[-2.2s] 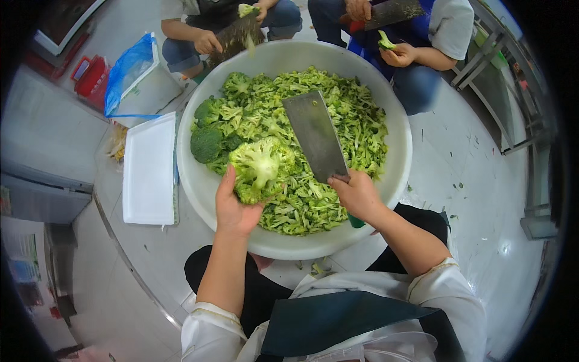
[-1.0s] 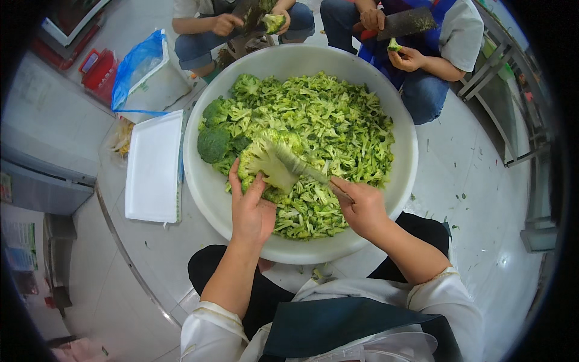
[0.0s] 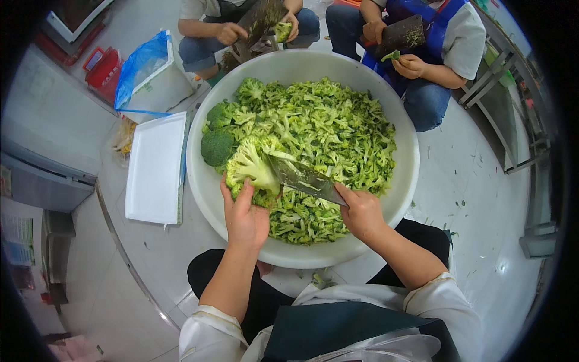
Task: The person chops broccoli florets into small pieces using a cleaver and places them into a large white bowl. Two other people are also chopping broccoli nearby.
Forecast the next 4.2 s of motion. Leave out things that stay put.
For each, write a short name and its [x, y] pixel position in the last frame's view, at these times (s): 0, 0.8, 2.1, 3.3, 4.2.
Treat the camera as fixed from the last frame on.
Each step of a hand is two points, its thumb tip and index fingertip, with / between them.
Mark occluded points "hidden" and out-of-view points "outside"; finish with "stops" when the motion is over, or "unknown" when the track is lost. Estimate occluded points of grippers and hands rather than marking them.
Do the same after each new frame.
cleaver with green handle: [308, 181] [330, 154] [318, 160] [319, 158] [289, 205]
large cut broccoli head with pale stem: [254, 167] [278, 173] [271, 176] [271, 169] [273, 170]
left hand: [249, 183]/[235, 163] [271, 187]/[258, 165] [263, 183]/[252, 161] [259, 182]/[247, 161] [249, 190]/[252, 174]
right hand: [347, 206]/[338, 187] [329, 195]/[330, 195] [350, 195]/[344, 182] [348, 196]/[344, 182] [342, 210]/[328, 187]

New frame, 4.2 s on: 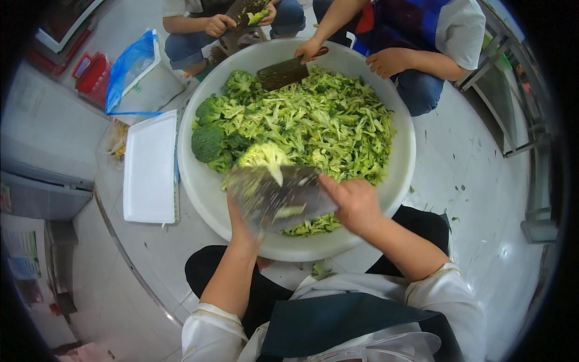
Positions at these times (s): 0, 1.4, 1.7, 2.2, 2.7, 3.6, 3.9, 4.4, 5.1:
cleaver with green handle: [282, 197] [265, 235] [316, 153] [302, 173] [301, 172] [265, 210] [260, 239] [268, 217] [271, 212]
large cut broccoli head with pale stem: [263, 162] [262, 165] [264, 173] [260, 168] [267, 177] [265, 168] [263, 171] stops
left hand: [239, 183]/[242, 167] [237, 166]/[251, 160] [241, 169]/[251, 159] [237, 169]/[249, 159] [229, 171]/[246, 170] [232, 165]/[254, 163] [228, 162]/[243, 167] [226, 166]/[241, 165] [229, 166]/[247, 165]
right hand: [337, 200]/[321, 177] [325, 216]/[307, 194] [350, 193]/[344, 175] [340, 196]/[332, 178] [341, 198]/[328, 176] [326, 214]/[309, 189] [324, 227]/[306, 203] [330, 215]/[311, 194] [327, 206]/[308, 188]

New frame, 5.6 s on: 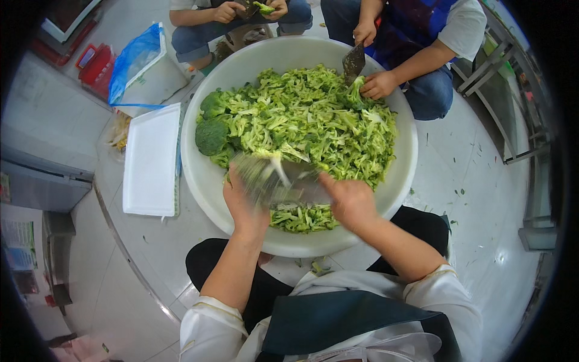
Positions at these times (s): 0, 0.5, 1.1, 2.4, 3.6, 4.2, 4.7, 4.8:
cleaver with green handle: [285, 184] [294, 179] [307, 157] [270, 222] [302, 182] [313, 156] [313, 155] [291, 179]
left hand: [231, 163]/[251, 160] [231, 162]/[248, 155] [233, 162]/[249, 152] [230, 160]/[242, 164] [246, 158]/[270, 155] [236, 166]/[250, 153] [238, 161]/[251, 151] [233, 162]/[245, 153]
right hand: [331, 198]/[319, 181] [337, 202]/[325, 181] [344, 199]/[334, 180] [329, 214]/[314, 197] [326, 201]/[324, 189] [334, 192]/[329, 177] [342, 193]/[336, 176] [334, 202]/[323, 184]

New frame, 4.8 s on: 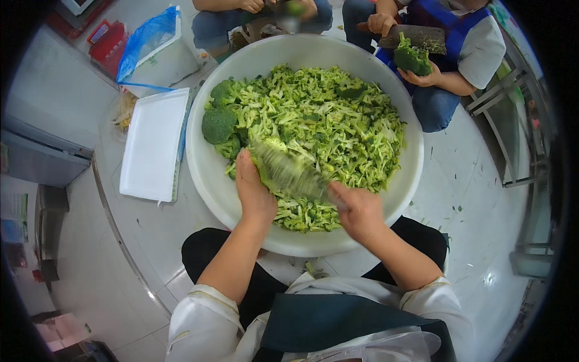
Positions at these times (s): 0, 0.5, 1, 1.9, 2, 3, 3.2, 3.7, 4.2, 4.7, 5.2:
cleaver with green handle: [297, 177] [285, 198] [267, 216] [293, 200] [297, 193] [315, 159] [278, 199] [321, 156] [268, 219] [269, 216] [277, 202]
left hand: [240, 155]/[252, 147] [244, 155]/[263, 145] [237, 153]/[253, 147] [237, 150]/[255, 148] [236, 150]/[254, 148] [240, 149]/[256, 145] [240, 150]/[256, 151] [227, 146]/[244, 142] [246, 146]/[246, 146] [252, 149]/[249, 153] [239, 147]/[247, 150]
right hand: [338, 205]/[329, 186] [335, 211]/[324, 191] [331, 213]/[319, 195] [338, 210]/[329, 189] [341, 206]/[334, 187] [348, 194]/[342, 180] [332, 212]/[319, 191] [345, 194]/[343, 187] [329, 220]/[312, 196] [325, 206]/[317, 188] [333, 211]/[319, 187]

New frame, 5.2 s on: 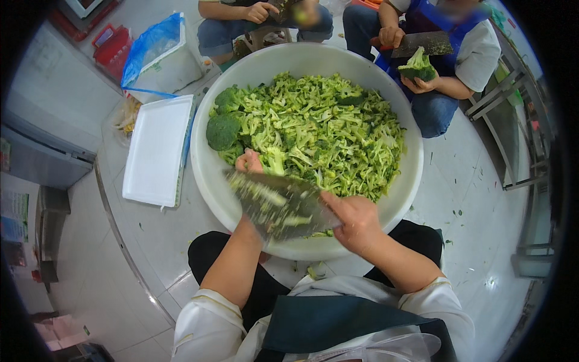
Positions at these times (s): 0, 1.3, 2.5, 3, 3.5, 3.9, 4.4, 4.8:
cleaver with green handle: [283, 205] [285, 196] [286, 161] [330, 170] [346, 200] [344, 206] [347, 174] [322, 168]
small green broccoli floret: [232, 153] [232, 153] [232, 153] [232, 153] [232, 153] [232, 153] [249, 143] [273, 152]
left hand: [247, 151]/[254, 155] [249, 152]/[256, 151] [260, 160]/[279, 160] [256, 156]/[266, 157] [238, 183]/[238, 184] [237, 182]/[238, 176] [236, 144]/[248, 130] [261, 137]/[271, 135]
right hand: [337, 214]/[324, 191] [337, 210]/[328, 189] [304, 204]/[304, 201] [337, 208]/[341, 207] [353, 222]/[353, 222] [354, 228]/[353, 227] [353, 222]/[351, 215] [344, 211]/[347, 216]

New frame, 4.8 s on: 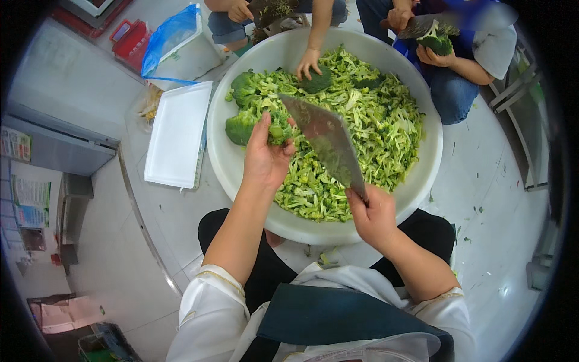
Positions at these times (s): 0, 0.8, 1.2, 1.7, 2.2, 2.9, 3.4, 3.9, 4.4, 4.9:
cleaver with green handle: [329, 147] [319, 151] [302, 136] [339, 108] [306, 156] [295, 146] [362, 110] [347, 126] [307, 156] [358, 128]
small green broccoli floret: [279, 129] [288, 139] [292, 144] [284, 141] [270, 135] [290, 132] [324, 148] [286, 152] [294, 158] hidden
left hand: [267, 115]/[278, 114] [260, 112]/[282, 120] [270, 125]/[293, 131] [257, 126]/[285, 125] [258, 114]/[266, 113] [273, 126]/[287, 117] [306, 140]/[319, 131] [274, 129]/[288, 132] [290, 143]/[302, 142] [318, 149]/[299, 147]
right hand: [350, 192]/[354, 198] [334, 199]/[339, 206] [321, 182]/[317, 165] [344, 163]/[335, 150] [335, 203]/[328, 199] [331, 186]/[322, 169] [358, 154]/[352, 145] [348, 181]/[347, 178] [327, 202]/[329, 201] [354, 169]/[354, 169]

